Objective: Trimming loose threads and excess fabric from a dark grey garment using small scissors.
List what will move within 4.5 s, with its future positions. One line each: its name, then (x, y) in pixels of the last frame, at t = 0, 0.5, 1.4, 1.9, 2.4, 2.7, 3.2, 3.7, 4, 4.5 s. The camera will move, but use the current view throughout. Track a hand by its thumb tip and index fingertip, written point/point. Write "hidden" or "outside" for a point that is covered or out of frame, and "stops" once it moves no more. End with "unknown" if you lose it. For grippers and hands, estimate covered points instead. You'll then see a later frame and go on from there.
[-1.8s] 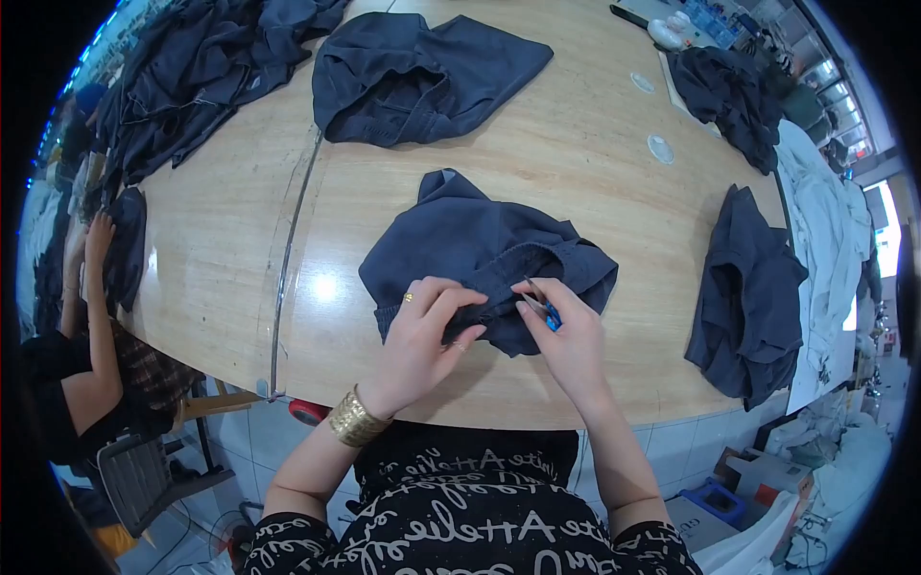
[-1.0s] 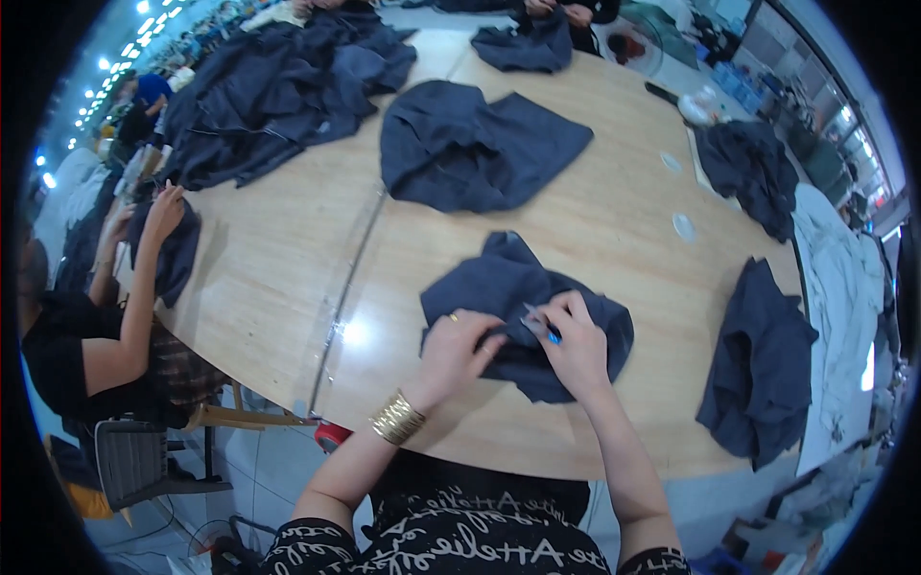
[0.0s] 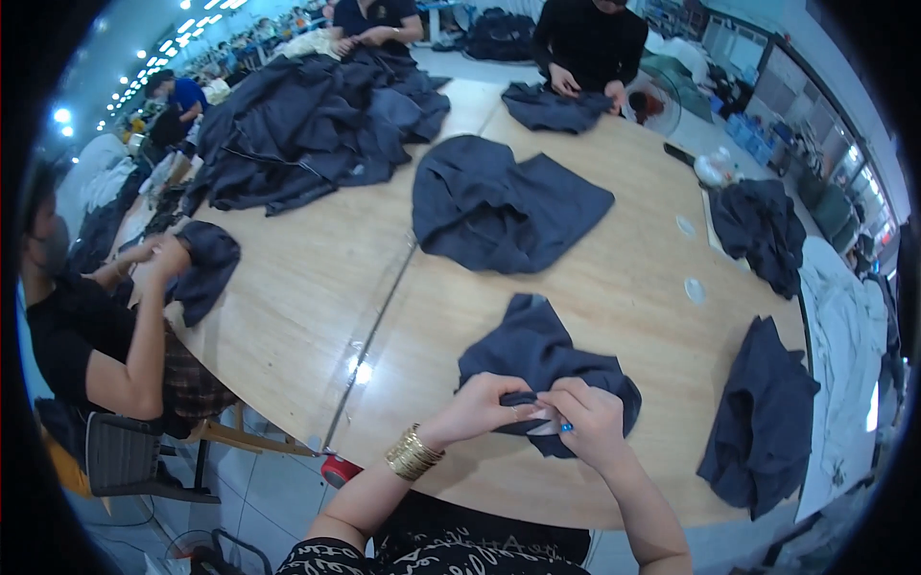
blue-handled thread snips: (554, 425) (554, 400) (576, 374) (564, 383) (570, 398) (562, 388) (551, 383) stops
left hand: (536, 408)/(527, 404) (532, 406)/(527, 394) (516, 392)/(517, 375) (532, 389)/(529, 382) (520, 369)/(516, 373) (520, 368)/(518, 372) (524, 371)/(522, 374) (526, 367)/(523, 368) (522, 361)/(514, 368) (528, 360)/(514, 371)
right hand: (555, 408)/(548, 397) (538, 398)/(536, 386) (546, 371)/(551, 375) (538, 388)/(545, 374) (546, 405)/(553, 382) (556, 404)/(566, 375) (558, 395)/(563, 375) (561, 393)/(566, 376) (555, 390)/(559, 370) (549, 391)/(555, 370)

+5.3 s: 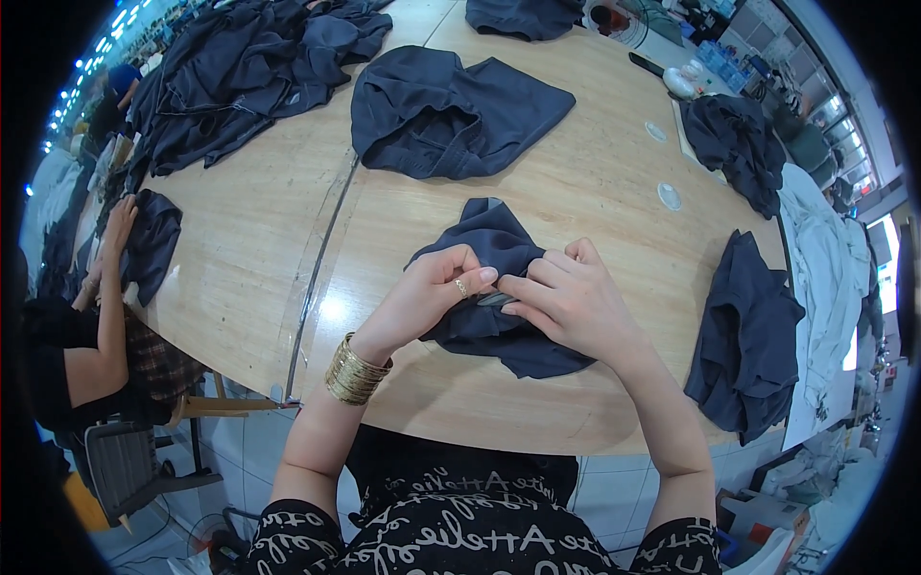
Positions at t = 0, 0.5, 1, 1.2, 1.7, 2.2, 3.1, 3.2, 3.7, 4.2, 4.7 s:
dark grey shorts: (504, 273) (503, 294) (507, 281) (493, 292) (519, 306) (517, 306) (526, 296) (536, 284) (510, 301) (510, 299) (484, 300)
blue-handled thread snips: (497, 299) (619, 288) (483, 350) (564, 276) (648, 307) (612, 327) (697, 307) (712, 320) (641, 344) (645, 320) (578, 331)
left hand: (491, 269)/(479, 290) (330, 365)/(319, 362) (418, 342)/(429, 312) (433, 287)/(442, 260) (453, 292)/(467, 279) (464, 301)/(475, 293) (441, 270)/(462, 188) (420, 264)/(451, 216) (523, 372)/(528, 324) (437, 338)/(446, 287) (444, 364)/(430, 322)
right hand: (513, 310)/(512, 288) (605, 292)/(615, 266) (493, 352)/(476, 325) (522, 285)/(525, 281) (606, 307)/(602, 300) (589, 328)/(591, 310) (660, 291)/(669, 290) (683, 299)/(689, 301) (626, 341)/(633, 319) (621, 318)/(621, 310) (572, 330)/(568, 297)

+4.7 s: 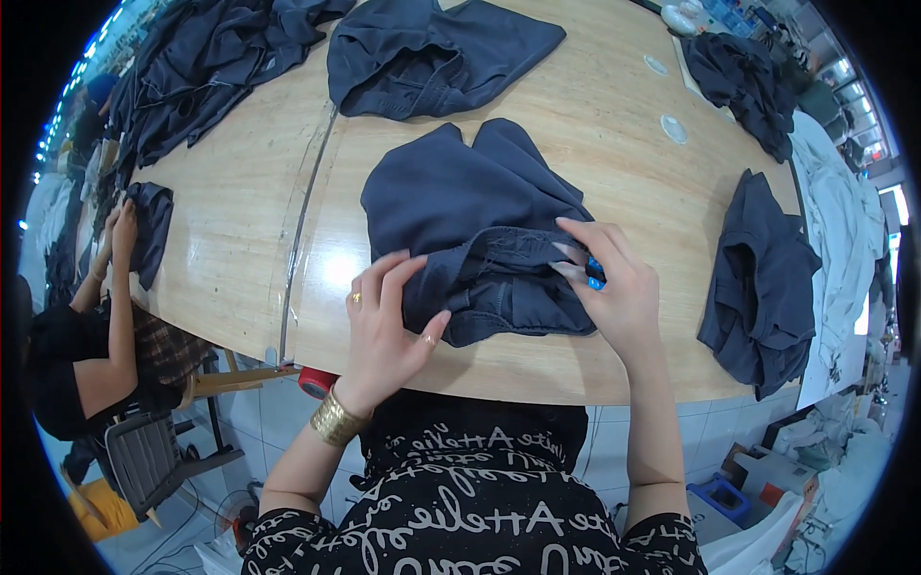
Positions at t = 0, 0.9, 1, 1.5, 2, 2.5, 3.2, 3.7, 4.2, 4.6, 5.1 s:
dark grey shorts: (475, 237) (512, 244) (516, 243) (497, 241) (482, 240) (476, 243) (481, 243) (486, 243) stops
blue-handled thread snips: (581, 267) (654, 190) (659, 190) (612, 182) (509, 205) (524, 235) (604, 204) (681, 344) (587, 300) (546, 302) (549, 353)
left hand: (437, 309)/(416, 264) (394, 262)/(427, 215) (397, 266)/(435, 216) (400, 220)/(434, 191) (420, 222)/(431, 213) (415, 220)/(440, 220) (414, 225)/(422, 215) (401, 199)/(407, 182) (385, 292)/(399, 250) (406, 269)/(398, 254) (410, 253)/(399, 239)
right hand: (576, 267)/(568, 229) (617, 195)/(617, 186) (622, 193)/(623, 185) (575, 181)/(579, 173) (490, 213)/(485, 196) (479, 240)/(475, 212) (563, 203)/(562, 202) (673, 344)/(675, 341) (560, 297)/(556, 270) (542, 288)/(531, 271) (544, 309)/(541, 309)

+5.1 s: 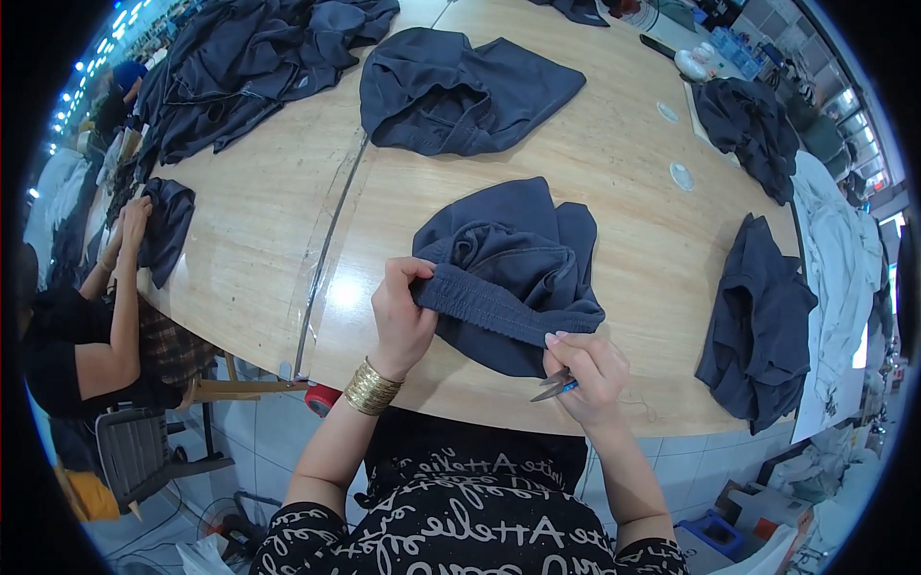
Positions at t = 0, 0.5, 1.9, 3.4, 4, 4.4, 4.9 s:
blue-handled thread snips: (557, 384) (560, 384) (545, 338) (552, 311) (558, 317) (551, 315) (572, 312)
left hand: (433, 284)/(425, 271) (493, 331)/(510, 335) (498, 328)/(505, 343) (390, 354)/(390, 350) (386, 343)/(382, 333) (381, 342)/(376, 329) (377, 425)/(378, 414)
right hand: (553, 344)/(552, 343) (551, 351)/(552, 341) (530, 350)/(551, 328) (528, 326)/(549, 300) (532, 331)/(554, 305) (527, 329)/(550, 302) (544, 327)/(565, 298)

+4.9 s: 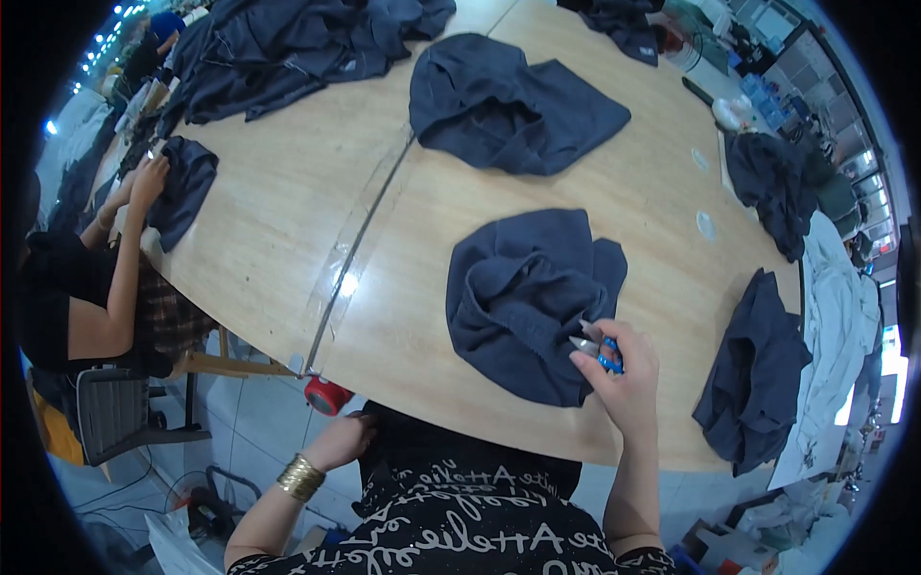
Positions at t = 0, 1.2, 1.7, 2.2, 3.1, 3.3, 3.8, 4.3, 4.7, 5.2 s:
dark grey shorts: (532, 302) (543, 306) (540, 305) (560, 315) (545, 308) (546, 312) (549, 315) (556, 319) (554, 306) (519, 305)
blue-handled thread snips: (597, 348) (591, 380) (589, 375) (661, 353) (585, 355) (633, 345) (672, 445) (647, 384) (632, 357) (640, 372)
left hand: (376, 430)/(378, 418) (514, 354)/(527, 343) (510, 358)/(518, 350) (539, 263)/(530, 259) (528, 355)/(538, 333) (524, 366)/(529, 335) (523, 357)/(530, 330) (523, 318)/(531, 292) (542, 349)/(560, 339) (462, 319)/(472, 312)
right hand: (569, 359)/(593, 334) (549, 375)/(559, 369) (568, 372)/(585, 348) (632, 339)/(640, 332) (567, 347)/(578, 342) (602, 336)/(603, 338) (674, 431)/(673, 425) (619, 375)/(624, 363) (614, 347)/(614, 344) (615, 358)/(608, 348)

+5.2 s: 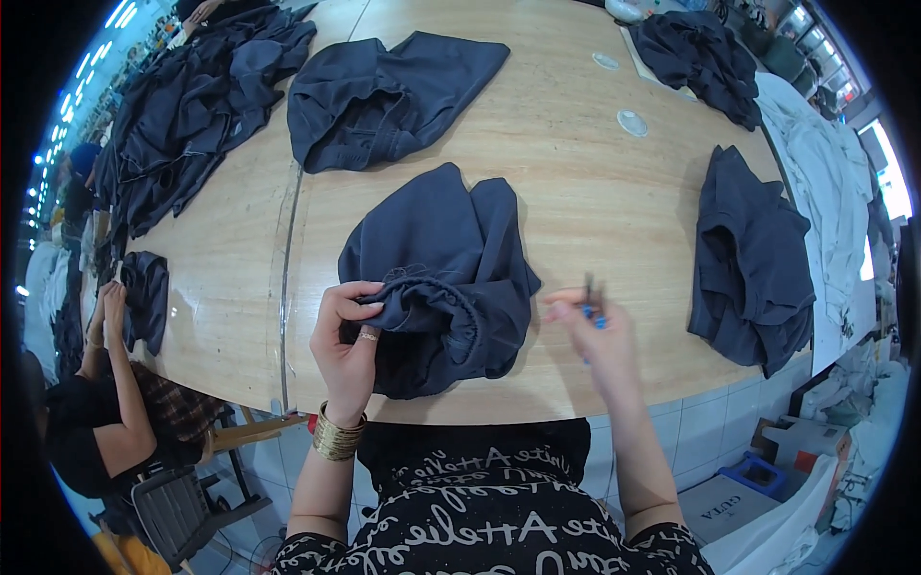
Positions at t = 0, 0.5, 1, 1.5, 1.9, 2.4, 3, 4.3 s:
dark grey shorts: (439, 280) (420, 288) (440, 305) (453, 284) (452, 287) (449, 289) (453, 291) (444, 256)
blue-handled thread snips: (593, 305) (527, 299) (624, 256) (634, 275) (621, 269) (618, 265) (614, 262) (576, 261)
left hand: (377, 316)/(378, 308) (392, 350)/(384, 310) (354, 297)/(366, 299) (360, 285)/(365, 294) (390, 310)/(392, 317) (401, 317)/(408, 325) (414, 323)/(417, 331) (413, 290)/(408, 297)
right hand: (556, 299)/(549, 290) (483, 321)/(494, 303) (590, 289)/(584, 272) (596, 307)/(605, 295) (587, 293)/(595, 287) (584, 282)/(594, 281) (583, 275)/(593, 282) (544, 263)/(558, 267)

